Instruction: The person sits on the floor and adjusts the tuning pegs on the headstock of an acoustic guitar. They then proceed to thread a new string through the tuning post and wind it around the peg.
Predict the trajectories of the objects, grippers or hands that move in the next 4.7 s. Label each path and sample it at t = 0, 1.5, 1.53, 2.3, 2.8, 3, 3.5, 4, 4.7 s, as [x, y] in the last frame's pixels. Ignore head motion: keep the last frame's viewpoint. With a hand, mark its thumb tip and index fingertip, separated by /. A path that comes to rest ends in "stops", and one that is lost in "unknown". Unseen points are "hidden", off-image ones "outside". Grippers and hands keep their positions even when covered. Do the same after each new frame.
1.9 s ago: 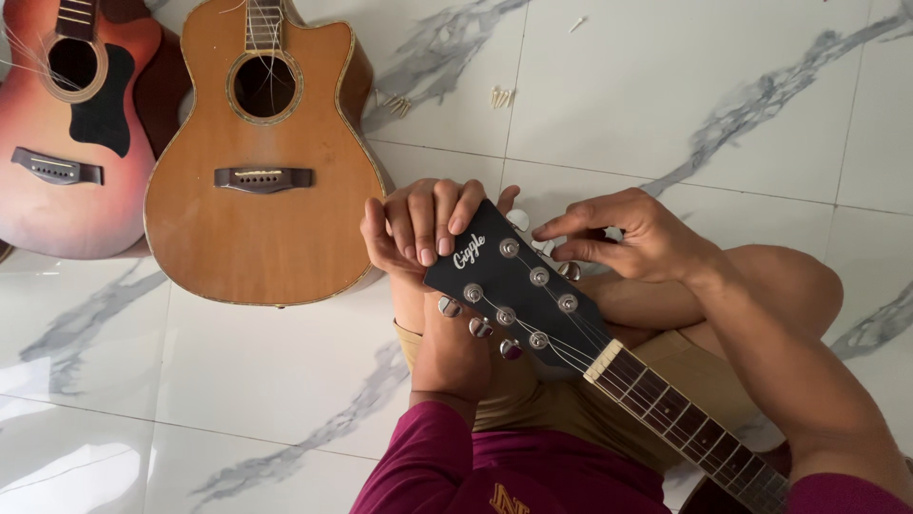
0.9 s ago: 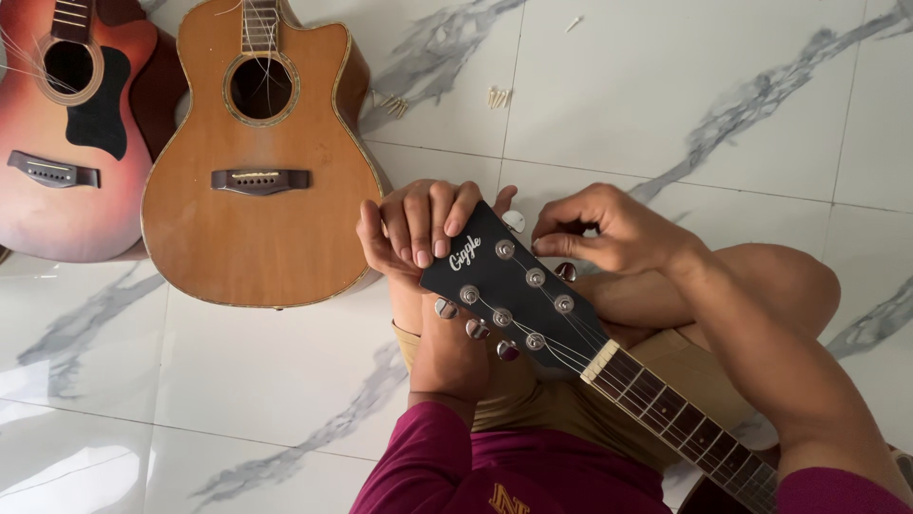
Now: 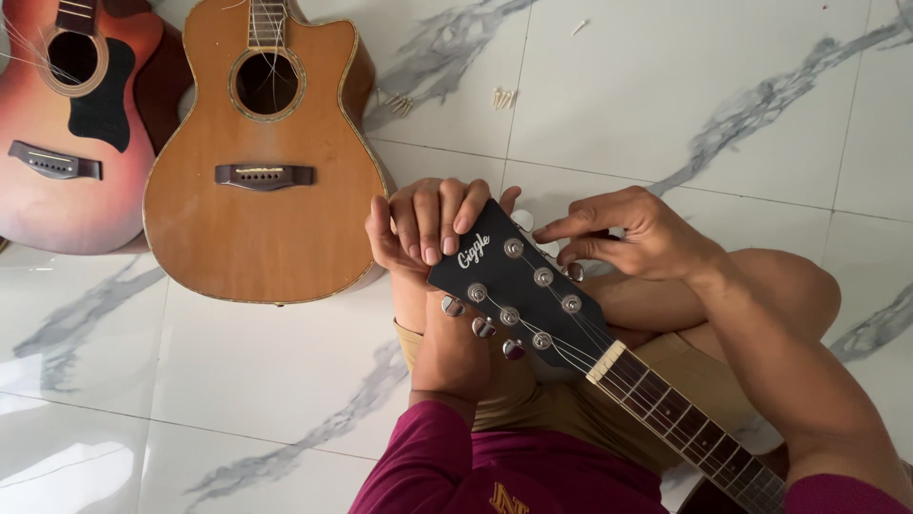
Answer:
right hand: [557, 257]/[538, 243] [538, 244]/[540, 245] [539, 244]/[537, 238] [549, 257]/[534, 245] [535, 246]/[546, 268] [531, 243]/[554, 272] [555, 253]/[538, 238] [548, 253]/[534, 242] [534, 241]/[556, 264]

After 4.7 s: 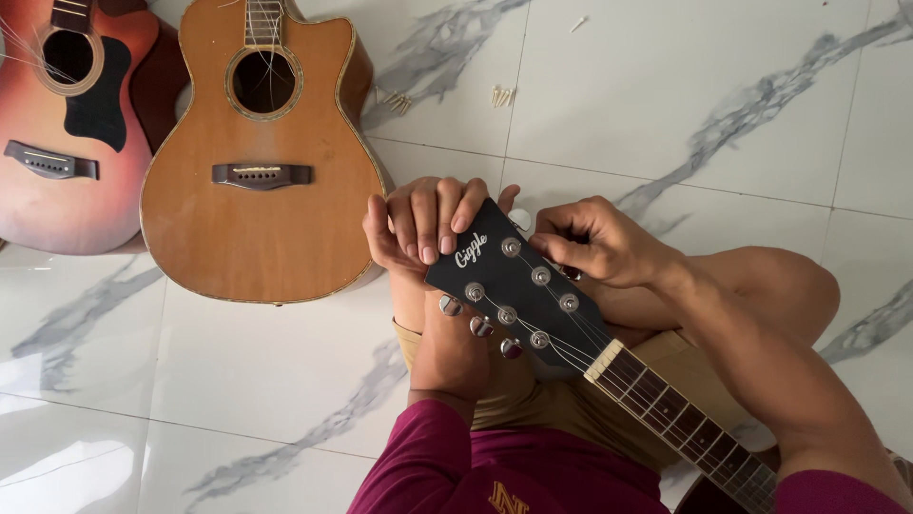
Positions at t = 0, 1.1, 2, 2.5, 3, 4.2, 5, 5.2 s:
right hand: [534, 241]/[556, 264] [551, 255]/[533, 241] [538, 238]/[555, 263] [555, 254]/[538, 236] [550, 247]/[537, 240] [552, 253]/[537, 234] [545, 249]/[533, 242] [539, 245]/[531, 246]

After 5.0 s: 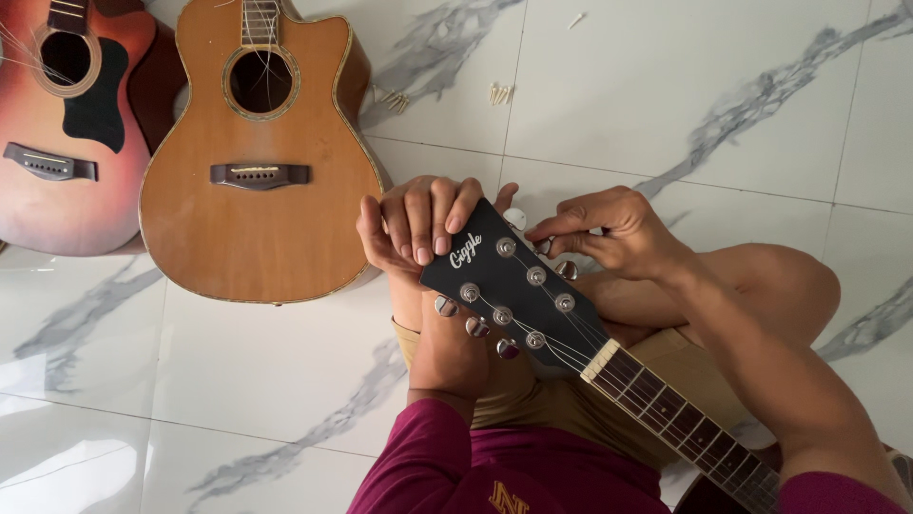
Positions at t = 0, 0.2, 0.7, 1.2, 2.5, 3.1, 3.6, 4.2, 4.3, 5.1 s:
right hand: [544, 248]/[532, 241] [537, 244]/[529, 245] [535, 236]/[552, 260] [550, 254]/[531, 243] [531, 241]/[554, 261] [552, 254]/[533, 240] [542, 252]/[530, 245] [528, 239]/[549, 259] [530, 238]/[541, 255] [546, 248]/[533, 240]

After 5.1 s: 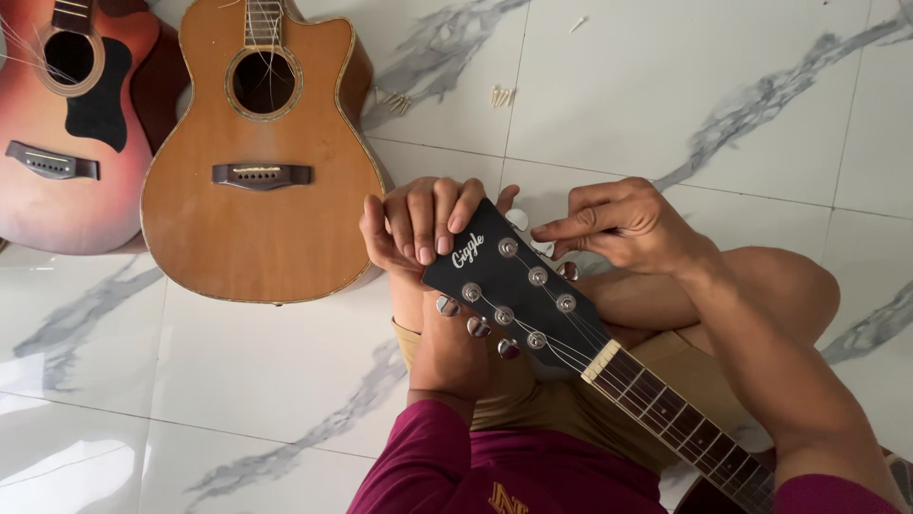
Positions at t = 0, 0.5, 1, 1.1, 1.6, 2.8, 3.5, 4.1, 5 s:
right hand: [548, 249]/[536, 240] [537, 249]/[536, 257] [531, 243]/[552, 262] [533, 241]/[548, 259] [554, 252]/[537, 238] [540, 239]/[538, 246] [553, 253]/[535, 241] [539, 241]/[540, 253] [552, 255]/[535, 241]

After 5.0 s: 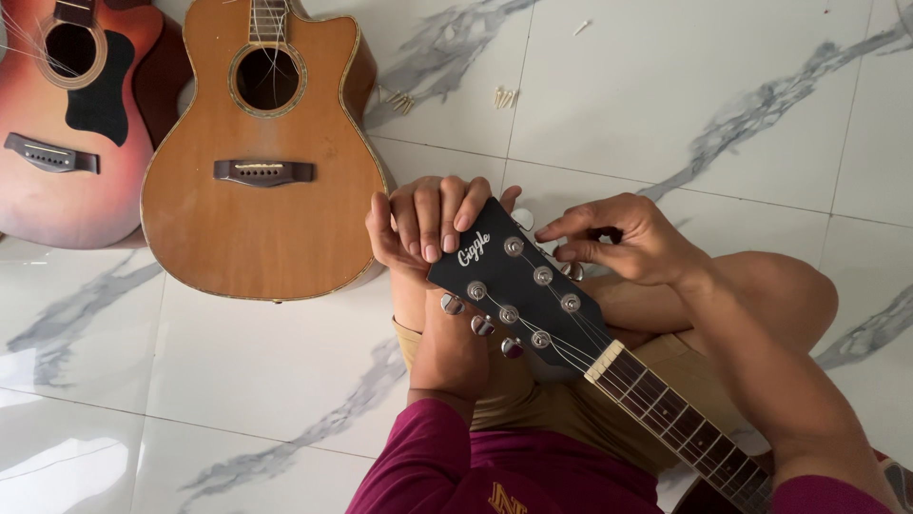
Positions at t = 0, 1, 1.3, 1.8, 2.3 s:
right hand: [555, 256]/[539, 241] [538, 239]/[553, 260] [535, 237]/[556, 261] [554, 255]/[537, 239] [544, 247]/[535, 245]

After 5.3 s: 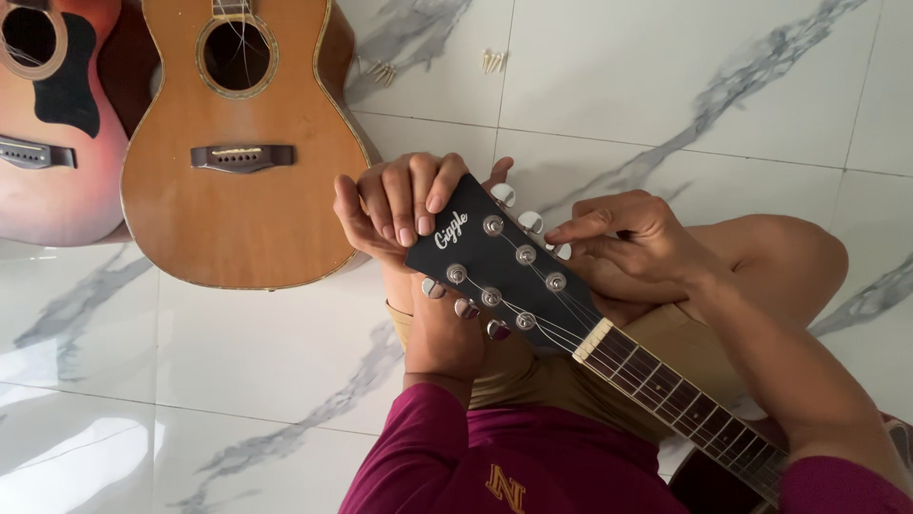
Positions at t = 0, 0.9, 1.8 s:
right hand: [569, 244]/[550, 239] [557, 242]/[556, 267] [567, 253]/[545, 240]

